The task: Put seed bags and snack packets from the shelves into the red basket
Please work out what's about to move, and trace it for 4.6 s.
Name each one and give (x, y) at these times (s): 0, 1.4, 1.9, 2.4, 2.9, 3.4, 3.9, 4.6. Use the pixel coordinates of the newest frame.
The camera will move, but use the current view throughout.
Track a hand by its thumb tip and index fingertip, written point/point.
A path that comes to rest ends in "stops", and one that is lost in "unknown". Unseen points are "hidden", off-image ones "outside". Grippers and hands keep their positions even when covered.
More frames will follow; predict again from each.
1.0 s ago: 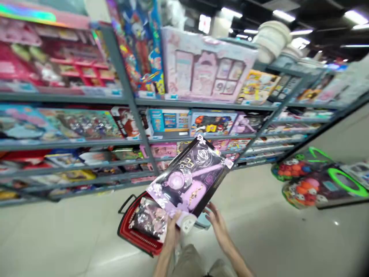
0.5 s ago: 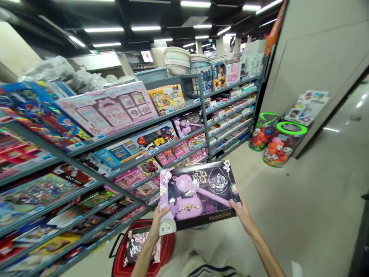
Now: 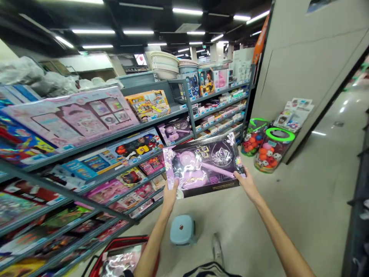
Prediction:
purple magic wand toy box: (203, 165) hidden (184, 204) (202, 189) (214, 175) (226, 194) (216, 185) (192, 140)

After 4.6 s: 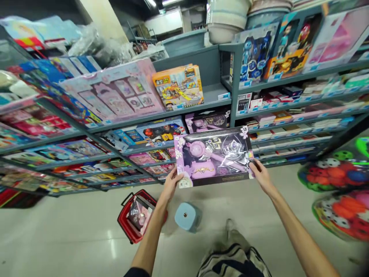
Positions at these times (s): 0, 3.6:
purple magic wand toy box: (213, 157) (209, 120)
left hand: (184, 172)/(182, 165) (194, 170)/(195, 171)
right hand: (250, 162)/(250, 156) (207, 142)/(207, 142)

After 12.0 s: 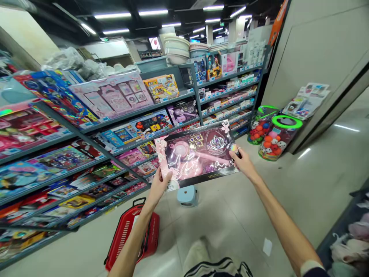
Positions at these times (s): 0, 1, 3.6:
pink magic wand toy box: (197, 155) (202, 119) (181, 107)
left hand: (171, 171)/(168, 165) (190, 125)/(184, 128) (175, 114)/(169, 113)
right hand: (229, 151)/(229, 147) (218, 112)/(218, 112) (189, 105)/(193, 101)

